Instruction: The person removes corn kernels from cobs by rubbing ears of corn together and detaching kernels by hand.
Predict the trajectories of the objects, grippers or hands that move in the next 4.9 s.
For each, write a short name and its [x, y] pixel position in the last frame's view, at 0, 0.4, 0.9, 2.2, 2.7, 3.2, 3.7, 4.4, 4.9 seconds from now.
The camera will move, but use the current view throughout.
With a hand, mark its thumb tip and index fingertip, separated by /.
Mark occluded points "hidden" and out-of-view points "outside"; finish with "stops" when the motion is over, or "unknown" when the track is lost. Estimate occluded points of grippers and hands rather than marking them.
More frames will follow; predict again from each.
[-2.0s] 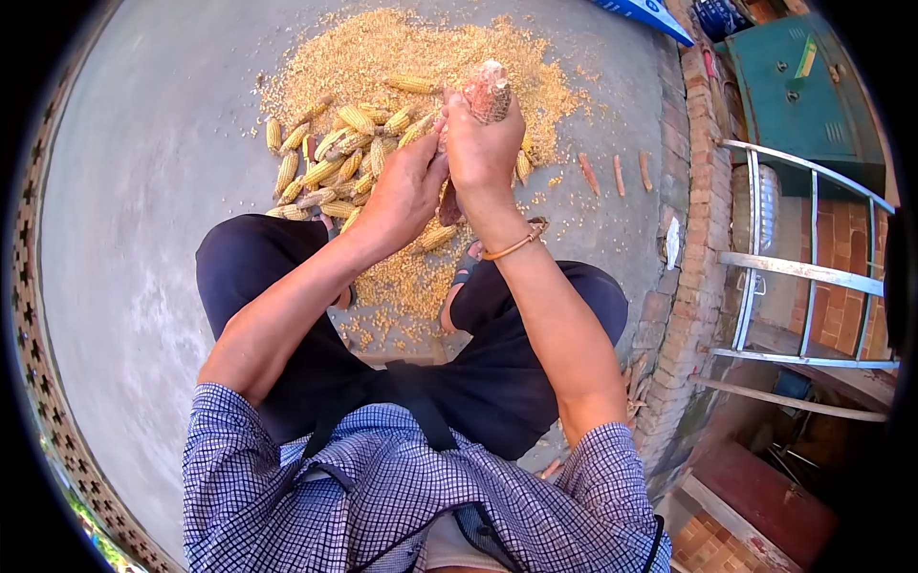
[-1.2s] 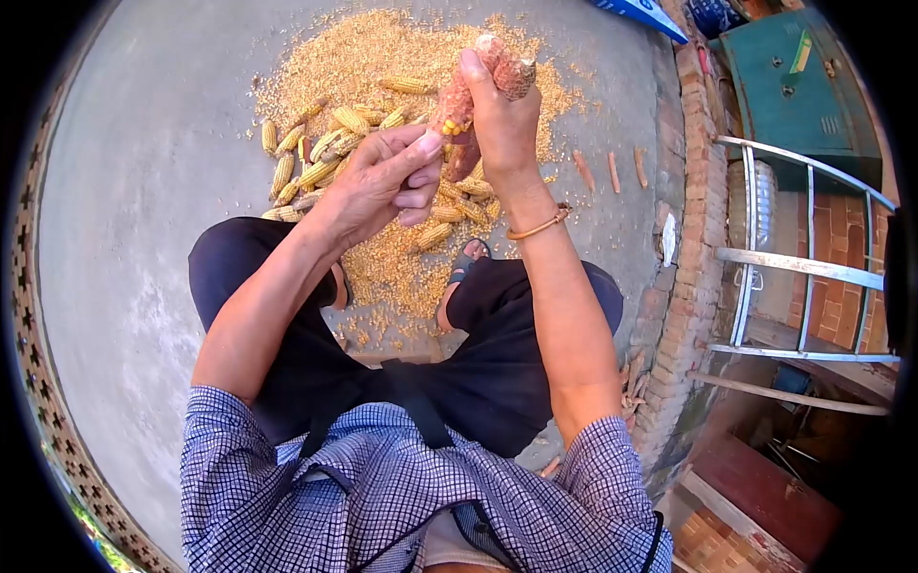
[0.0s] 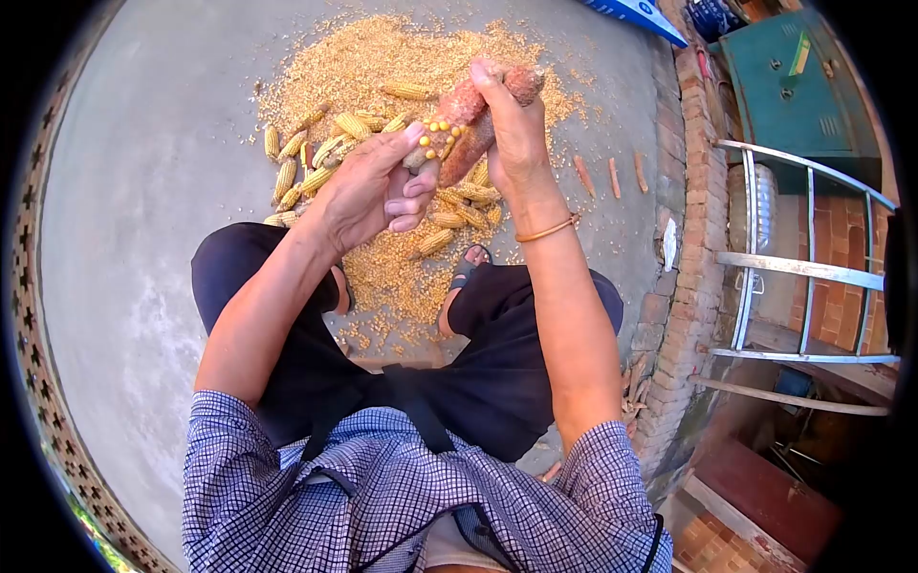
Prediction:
dark red bare corn cob: [485, 132] [445, 173] [473, 119] [473, 116] [475, 130] [496, 112] [483, 130] [476, 127] [508, 140]
pinkish, nearly bare corn cob: [450, 117] [413, 116] [426, 109] [430, 127] [449, 122] [441, 139] [418, 144] [429, 121] [430, 132]
left hand: [415, 119]/[435, 152] [414, 121]/[419, 110] [423, 123]/[429, 122] [433, 155]/[412, 138] [436, 120]/[445, 144] [440, 137]/[450, 163] [402, 110]/[437, 146] [420, 124]/[428, 141] [436, 156]/[429, 118]
right hand: [482, 68]/[478, 75] [452, 102]/[441, 100] [439, 81]/[447, 81] [447, 75]/[438, 106] [481, 59]/[464, 89] [471, 74]/[458, 108] [468, 72]/[455, 80] [440, 128]/[433, 104] [470, 103]/[467, 87]

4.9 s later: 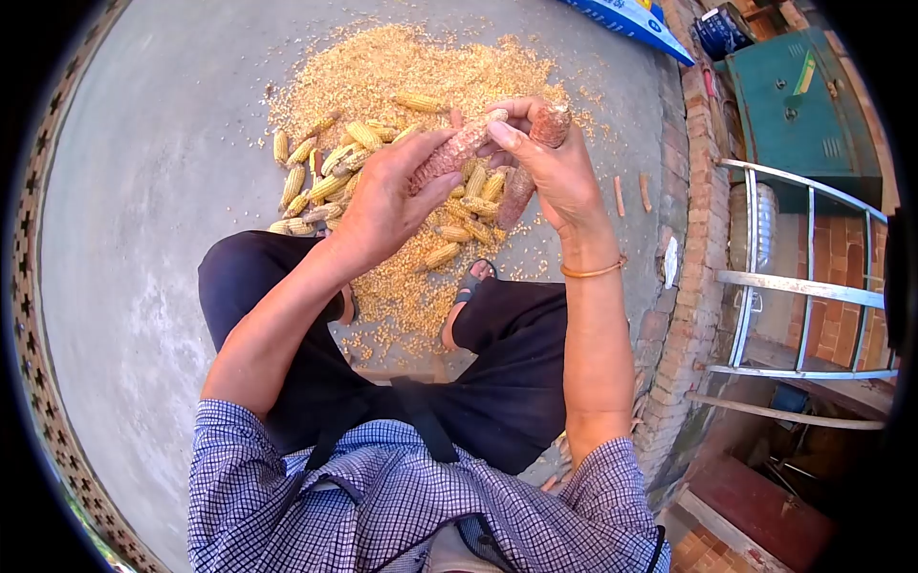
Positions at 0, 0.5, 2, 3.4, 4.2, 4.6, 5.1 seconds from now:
dark red bare corn cob: [529, 165] [592, 163] hidden [469, 142] [499, 172] [496, 167] [503, 164]
pinkish, nearly bare corn cob: [453, 152] [502, 139] hidden hidden hidden hidden hidden
plump yellow ear of corn: hidden hidden [494, 225] [395, 115] [387, 145] [401, 139] [444, 154]
left hand: [459, 177]/[453, 138] [438, 162]/[431, 120] [375, 125]/[377, 91] [387, 102]/[428, 99] [353, 97]/[443, 100] [392, 123]/[442, 103] [450, 171]/[459, 124]
right hand: [495, 126]/[491, 109] [554, 134]/[553, 121] [493, 231]/[495, 211] [401, 158]/[414, 110] [481, 116]/[479, 115] [490, 108]/[479, 111] [508, 102]/[483, 106]

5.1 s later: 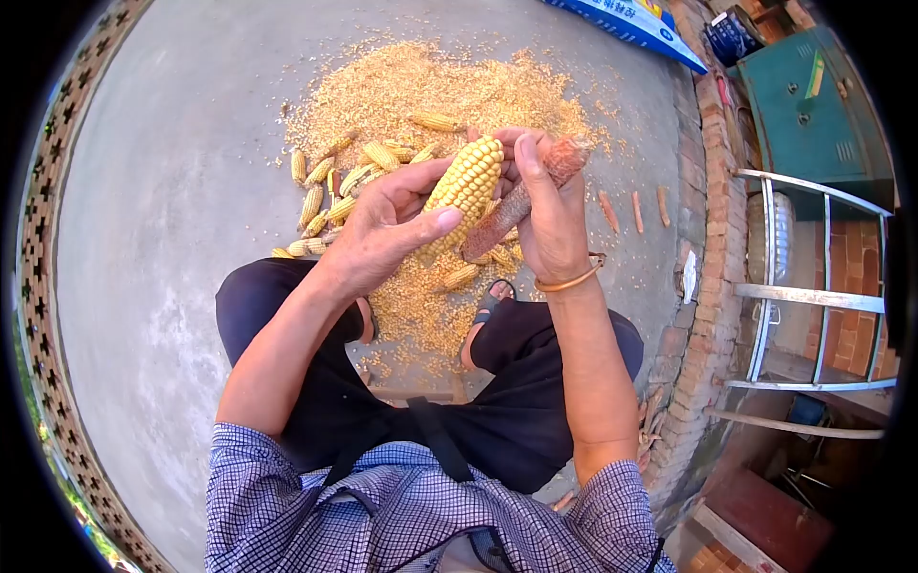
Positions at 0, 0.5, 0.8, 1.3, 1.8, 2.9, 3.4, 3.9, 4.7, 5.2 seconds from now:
dark red bare corn cob: [519, 201] [514, 204] [512, 203] [515, 181] [533, 209] [509, 173] [517, 192] [501, 165] [506, 165] [505, 207]
plump yellow ear of corn: [459, 192] [458, 195] [457, 209] [460, 214] [474, 207] [467, 207] [463, 195] [465, 221] [470, 217] [462, 201]
left hand: [465, 215]/[474, 159] [478, 224]/[460, 180] [478, 246]/[469, 190] [451, 246]/[457, 185] [495, 249]/[492, 202] [471, 239]/[468, 190] [494, 240]/[486, 206] [475, 258]/[471, 214] [469, 239]/[468, 197] [463, 227]/[459, 179]
right hand: [523, 137]/[498, 140] [498, 154]/[487, 149] [477, 162]/[474, 164] [480, 152]/[481, 159] [515, 143]/[506, 155] [485, 156]/[492, 166] [502, 129]/[490, 140] [479, 160]/[493, 170] [480, 156]/[493, 166] [473, 152]/[475, 148]

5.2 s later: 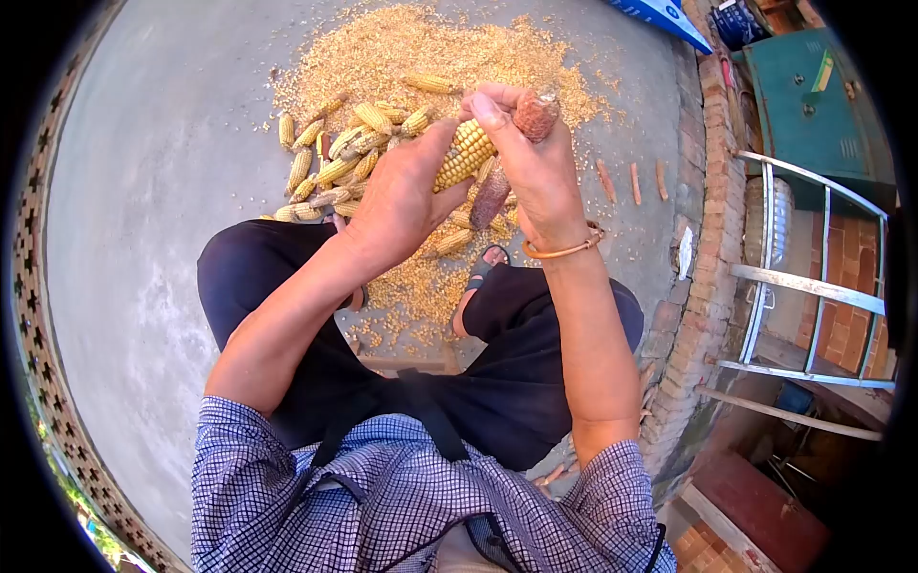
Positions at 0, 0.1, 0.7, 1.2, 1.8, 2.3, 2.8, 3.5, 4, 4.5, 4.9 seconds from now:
dark red bare corn cob: [509, 160] [503, 160] [513, 159] [517, 151] [513, 146] [504, 171] [503, 149] [514, 113] [561, 146] [553, 152] [552, 143]
plump yellow ear of corn: [462, 153] [463, 162] [461, 148] [475, 150] [475, 149] [479, 149] [450, 133] [466, 172] [461, 141] [472, 154] [471, 172]
left hand: [462, 183]/[458, 131] [461, 186]/[462, 127] [474, 187]/[463, 139] [459, 189]/[455, 131] [456, 186]/[455, 134] [438, 174]/[455, 135] [470, 165]/[456, 126] [473, 203]/[472, 150] [456, 135]/[487, 145] [453, 126]/[506, 166] [474, 165]/[485, 178]
right hand: [477, 98]/[477, 97] [470, 109]/[477, 109] [489, 91]/[482, 93] [501, 86]/[486, 98] [499, 88]/[491, 106] [483, 103]/[473, 111] [510, 70]/[491, 99] [481, 95]/[492, 119] [556, 76]/[529, 75] [536, 90]/[505, 96] [482, 131]/[494, 132]

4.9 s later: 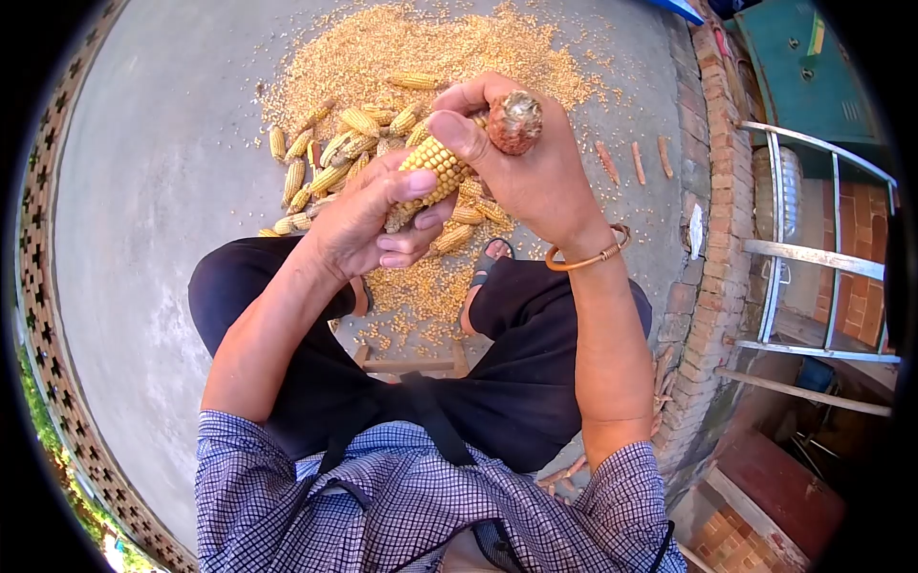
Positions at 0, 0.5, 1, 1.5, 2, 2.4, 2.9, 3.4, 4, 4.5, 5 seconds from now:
dark red bare corn cob: [512, 129] [463, 121] [425, 155] [499, 145] [483, 159] [481, 153] [463, 159] [449, 153] [459, 141] [488, 147] [482, 149]
plump yellow ear of corn: [429, 172] [444, 190] [446, 183] [447, 176] [435, 157] [437, 162] [434, 161] [414, 151] [411, 152] [401, 142] [403, 155]
left hand: [431, 164]/[450, 176] [469, 210]/[468, 160] [461, 190]/[452, 161] [469, 217]/[462, 161] [456, 193]/[448, 143] [447, 207]/[445, 158] [416, 187]/[413, 152] [381, 178]/[390, 134] [417, 187]/[415, 137] [423, 178]/[433, 140] [383, 128]/[426, 159]
right hand: [427, 128]/[449, 126] [438, 128]/[464, 123] [404, 167]/[430, 128] [441, 88]/[445, 112] [423, 105]/[436, 97] [435, 92]/[438, 104] [403, 109]/[422, 109] [399, 96]/[403, 103] [411, 87]/[409, 104] [437, 114]/[433, 70] [415, 136]/[430, 65]

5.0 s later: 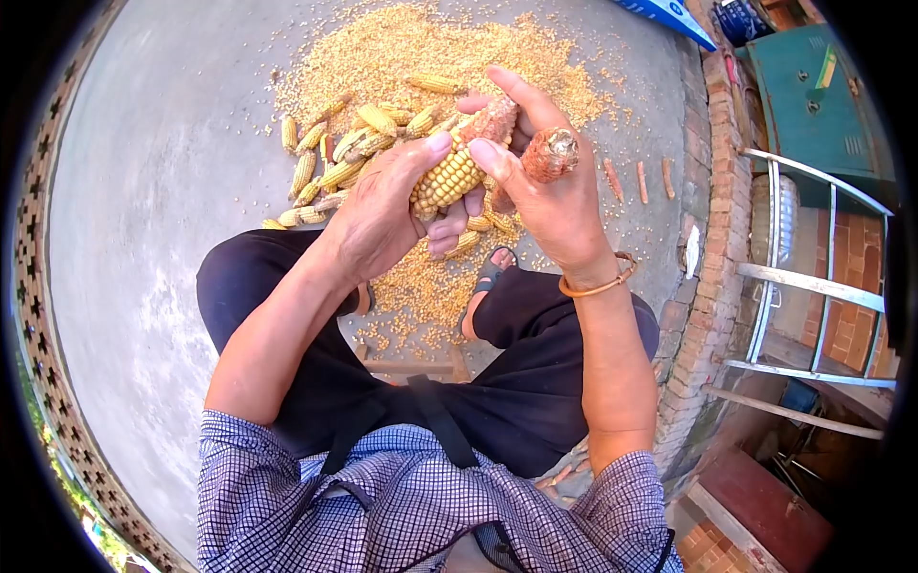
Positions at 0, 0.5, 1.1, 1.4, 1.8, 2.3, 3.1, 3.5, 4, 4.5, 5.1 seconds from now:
dark red bare corn cob: [536, 166] [529, 172] [528, 165] [522, 168] [505, 172] [507, 170] [520, 168] [531, 171] [517, 169] [515, 172] [532, 192]
plump yellow ear of corn: [459, 162] [454, 162] [452, 175] [445, 162] [439, 167] [434, 166] [436, 168] [436, 163] [440, 181] [449, 200] [450, 196]
left hand: [444, 133]/[479, 169] [440, 127]/[482, 146] [436, 131]/[475, 125] [429, 121]/[469, 126] [431, 116]/[466, 158] [408, 107]/[459, 161] [395, 100]/[471, 148] [412, 117]/[469, 144] [420, 139]/[449, 139] [440, 139]/[480, 164] [440, 130]/[491, 166]
right hand: [476, 145]/[493, 77] [474, 145]/[492, 76] [462, 146]/[469, 89] [454, 152]/[473, 77] [440, 152]/[467, 92] [442, 145]/[443, 117] [457, 142]/[469, 101] [478, 132]/[491, 91] [448, 181]/[457, 117] [452, 159]/[459, 122] [473, 160]/[474, 131]

